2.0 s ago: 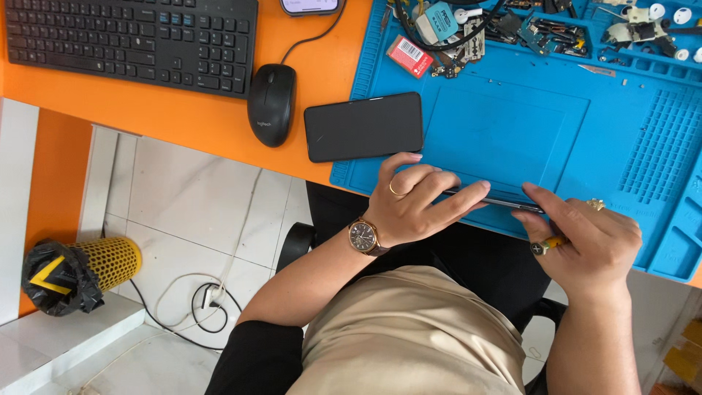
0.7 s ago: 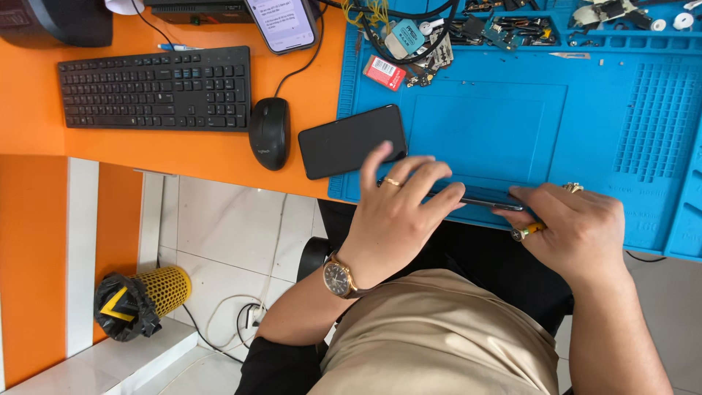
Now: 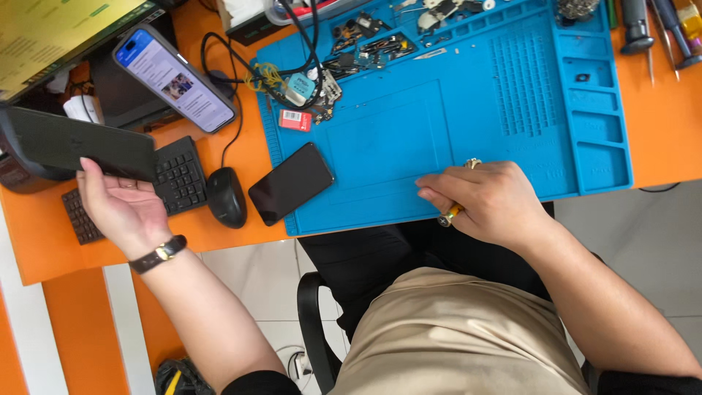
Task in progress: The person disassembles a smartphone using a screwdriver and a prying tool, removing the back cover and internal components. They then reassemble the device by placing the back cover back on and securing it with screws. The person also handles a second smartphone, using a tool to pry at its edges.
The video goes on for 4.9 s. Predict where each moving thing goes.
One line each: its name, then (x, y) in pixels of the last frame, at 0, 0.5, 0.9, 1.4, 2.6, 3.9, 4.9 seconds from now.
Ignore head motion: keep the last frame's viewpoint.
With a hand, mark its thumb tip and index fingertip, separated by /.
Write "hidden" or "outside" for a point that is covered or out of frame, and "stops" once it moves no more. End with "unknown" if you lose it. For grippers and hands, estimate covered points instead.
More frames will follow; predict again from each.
dark green-black smartphone: (86, 146) (116, 100) hidden hidden hidden hidden hidden
black smartphone with gold frame: (292, 183) (292, 183) (292, 183) (292, 183) (319, 175) (399, 159) (399, 171)
yellow precision screwdriver: (453, 212) (452, 215) (452, 217) (455, 217) (484, 207) (676, 33) (676, 33)
left hand: (87, 164)/(92, 159) (107, 107)/(116, 102) (95, 103)/(130, 102) (251, 168)/(242, 145) (337, 197)/(317, 150) (417, 191)/(423, 129) (402, 187)/(388, 180)
right hand: (425, 200)/(420, 190) (427, 201)/(426, 192) (430, 203)/(430, 195) (433, 192)/(434, 196) (448, 193)/(448, 189) outside outside

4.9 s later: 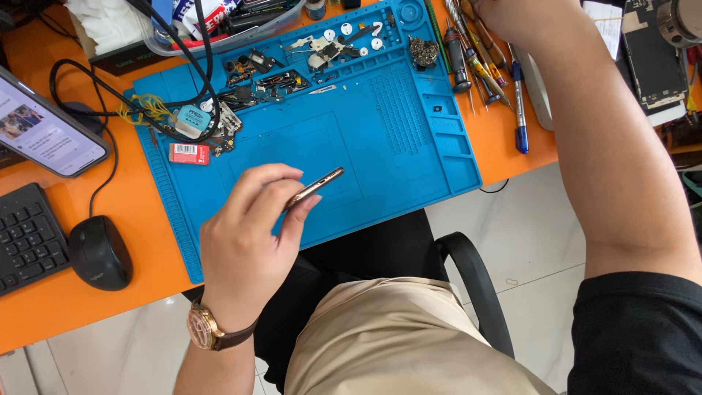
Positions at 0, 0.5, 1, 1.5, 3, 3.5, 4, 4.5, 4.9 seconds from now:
black smartphone with gold frame: (311, 189) (278, 203) (288, 200) (296, 220) (294, 224) (304, 222) (321, 218) stops
orange precision screwdriver with green band: hidden outside (378, 140) (352, 211) (313, 218) (314, 218) (390, 186) (369, 204) hidden
left hand: (318, 201)/(304, 196) (293, 219)/(272, 201) (292, 221)/(279, 199) (291, 238)/(293, 214) (286, 249)/(296, 218) (302, 245)/(304, 217) (313, 236)/(311, 213) stops
right hand: (489, 7)/(498, 26) outside/(525, 5) (375, 160)/(382, 149) (327, 234)/(346, 201) (327, 246)/(329, 210) (345, 225)/(315, 217) (412, 204)/(390, 183) (399, 234)/(371, 216) (402, 239)/(367, 219)

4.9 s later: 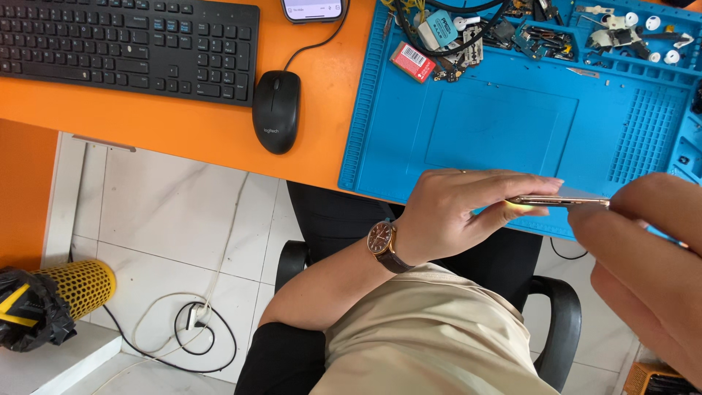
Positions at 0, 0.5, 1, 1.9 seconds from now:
black smartphone with gold frame: (557, 201) (544, 197) (545, 194) (554, 207)
right hand: (598, 263)/(571, 222) (583, 263)/(570, 195) (594, 255)/(557, 201) (692, 333)/(682, 300)

